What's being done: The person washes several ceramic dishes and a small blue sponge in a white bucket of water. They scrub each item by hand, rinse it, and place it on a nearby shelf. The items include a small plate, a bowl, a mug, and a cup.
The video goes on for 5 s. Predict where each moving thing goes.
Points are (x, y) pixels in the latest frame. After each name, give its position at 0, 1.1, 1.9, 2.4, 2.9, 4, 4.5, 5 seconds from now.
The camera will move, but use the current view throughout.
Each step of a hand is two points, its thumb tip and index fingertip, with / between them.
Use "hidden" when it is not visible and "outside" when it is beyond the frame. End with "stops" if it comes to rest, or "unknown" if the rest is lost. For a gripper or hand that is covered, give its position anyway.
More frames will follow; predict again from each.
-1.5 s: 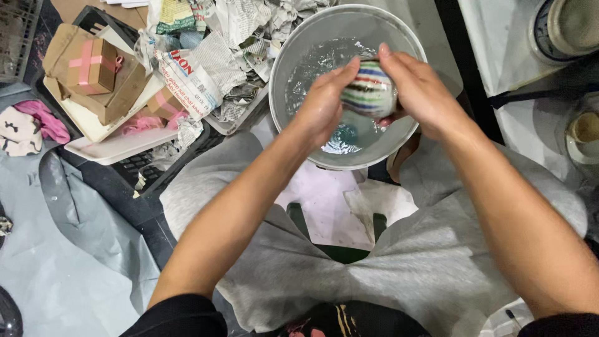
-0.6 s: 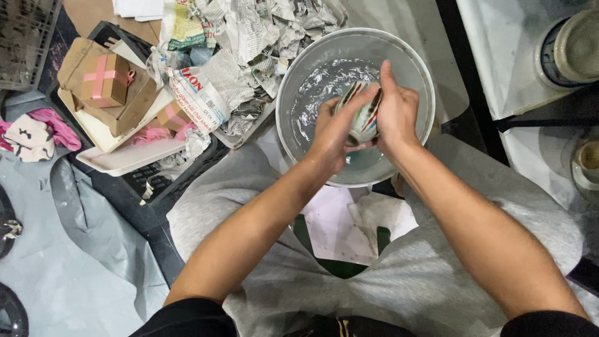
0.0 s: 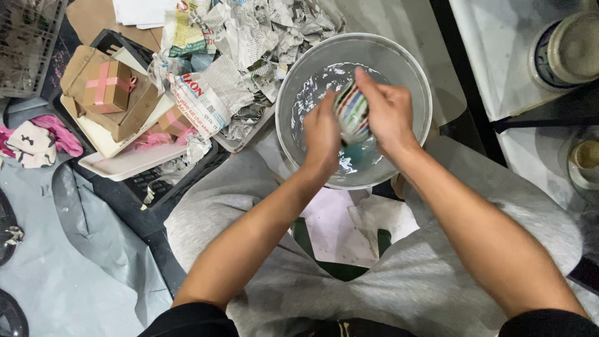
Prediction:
striped ceramic cup: (353, 112) (355, 116) (339, 104) (363, 101) (370, 106) (358, 125) (354, 123) (346, 125)
left hand: (331, 90)/(345, 91) (345, 71)/(371, 104) (319, 68)/(335, 73) (361, 94)/(365, 64) (369, 98)/(382, 87) (353, 81)/(371, 104) (348, 99)/(350, 115) (348, 121)/(346, 126)
right hand: (359, 75)/(351, 99) (371, 72)/(370, 103) (340, 121)/(331, 118) (390, 69)/(368, 74) (394, 64)/(365, 76) (370, 83)/(364, 100) (344, 124)/(363, 105) (340, 140)/(349, 124)

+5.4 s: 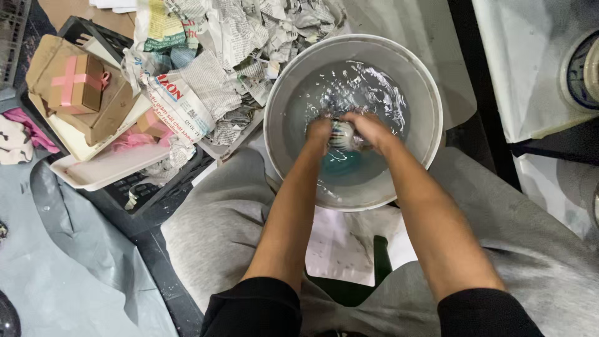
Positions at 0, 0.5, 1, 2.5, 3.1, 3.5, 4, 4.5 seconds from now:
striped ceramic cup: (343, 135) (347, 135) (342, 123) (382, 84) (361, 109) (347, 114) (336, 97) (325, 108)
left hand: (328, 118)/(331, 122) (338, 110)/(342, 120) (330, 105)/(336, 112) (344, 154)/(312, 44) (350, 91)/(317, 93) (366, 130)/(352, 140) (364, 117)/(347, 80) (346, 136)/(317, 98)
right hand: (344, 116)/(351, 118) (342, 114)/(345, 122) (348, 102)/(346, 115) (378, 103)/(397, 81) (360, 125)/(371, 105) (343, 159)/(360, 96) (357, 131)/(361, 78) (371, 144)/(376, 124)

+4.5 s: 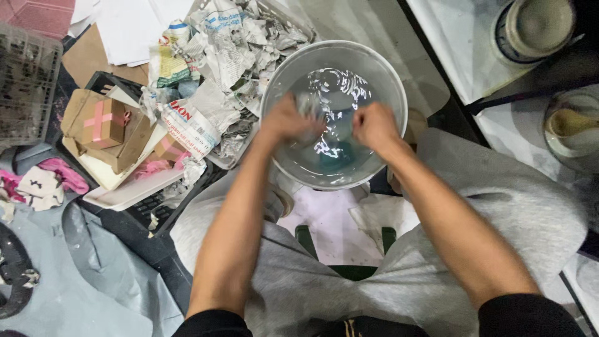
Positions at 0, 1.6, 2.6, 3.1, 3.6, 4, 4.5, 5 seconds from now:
striped ceramic cup: (307, 114) hidden hidden hidden (478, 13) stops
small brown cup: hidden hidden hidden hidden (318, 132) (326, 137) (336, 137) (326, 103)
left hand: (322, 125)/(294, 100) (348, 113)/(339, 97) (313, 145)/(313, 144) (307, 146)/(306, 147) (311, 134)/(310, 133) (322, 139)/(327, 144) (319, 137)/(323, 127) (318, 97)/(329, 103)
right hand: (351, 136)/(352, 118) (448, 21)/(497, 16) (333, 161)/(334, 156) (326, 160)/(326, 155) (325, 152)/(317, 123) (332, 153)/(333, 142) (332, 157)/(340, 129) (318, 124)/(331, 80)

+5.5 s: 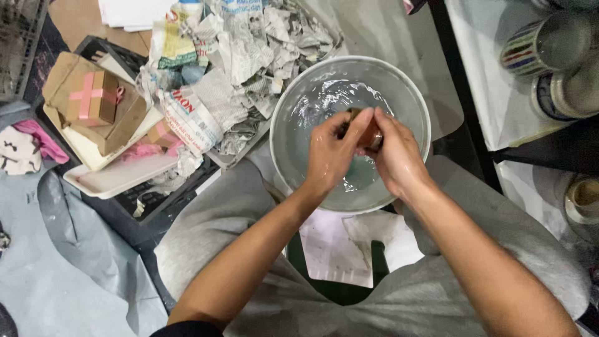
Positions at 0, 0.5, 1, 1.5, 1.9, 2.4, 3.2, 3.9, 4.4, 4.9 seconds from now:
small brown cup: (365, 130) (362, 143) (383, 122) (385, 127) (372, 128) (381, 133) (368, 131) (349, 141) (347, 141) (349, 135)
left hand: (367, 114)/(370, 125) (352, 117)/(360, 141) (376, 147)/(380, 117) (381, 164)/(383, 142) (375, 156)/(365, 141) (382, 171)/(378, 149) (366, 138)/(373, 132) (336, 148)/(331, 149) (342, 153)/(339, 151) (336, 141)/(337, 135)
right hand: (381, 109)/(363, 114) (370, 108)/(351, 127) (400, 96)/(375, 115) (393, 100)/(372, 120) (393, 103)/(367, 120) (398, 103)/(371, 121) (384, 103)/(359, 137) (335, 152)/(352, 138) (343, 159)/(352, 136) (341, 151)/(352, 120)

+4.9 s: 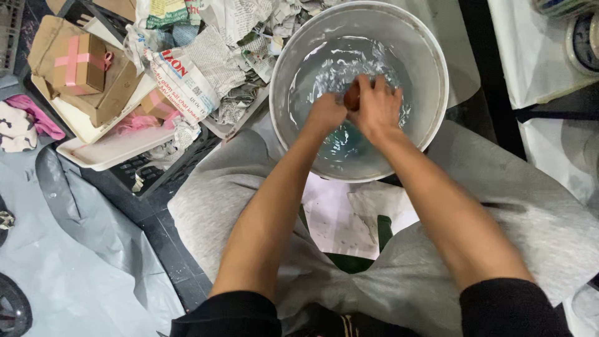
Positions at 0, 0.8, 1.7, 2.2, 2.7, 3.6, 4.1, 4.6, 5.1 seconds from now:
small brown cup: (354, 96) (369, 100) (359, 86) (373, 62) (402, 41) hidden hidden hidden hidden
left hand: (340, 105)/(341, 99) (317, 62)/(322, 47) (332, 50)/(329, 62) (320, 42)/(333, 59) (398, 19)/(403, 33) unknown
right hand: (346, 114)/(357, 78) (363, 110)/(364, 90) (352, 94)/(354, 70) (361, 75)/(359, 71) (379, 59)/(412, 12) (391, 68)/(385, 55) (382, 104)/(380, 91) (360, 127)/(359, 109) (367, 83)/(379, 72)

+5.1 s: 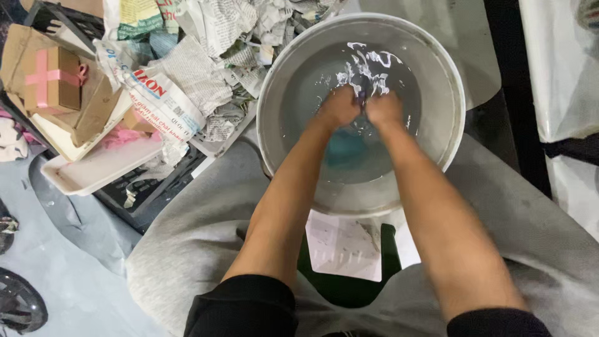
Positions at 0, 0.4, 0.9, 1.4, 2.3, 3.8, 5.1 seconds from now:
blue and white bowl: (362, 96) (354, 88) (343, 97) (332, 106) (372, 105) (345, 121) (367, 130)
left hand: (358, 105)/(354, 97) (334, 73)/(344, 74) (331, 67)/(321, 79) (337, 75)/(340, 91) (342, 87)/(342, 82) (325, 118)/(323, 109) (338, 100)/(358, 100)
right hand: (370, 93)/(385, 78) (375, 61)/(387, 73) (346, 76)/(353, 85) (327, 130)/(326, 116) (365, 169)/(348, 129) (345, 166)/(341, 136) (396, 91)/(383, 81)

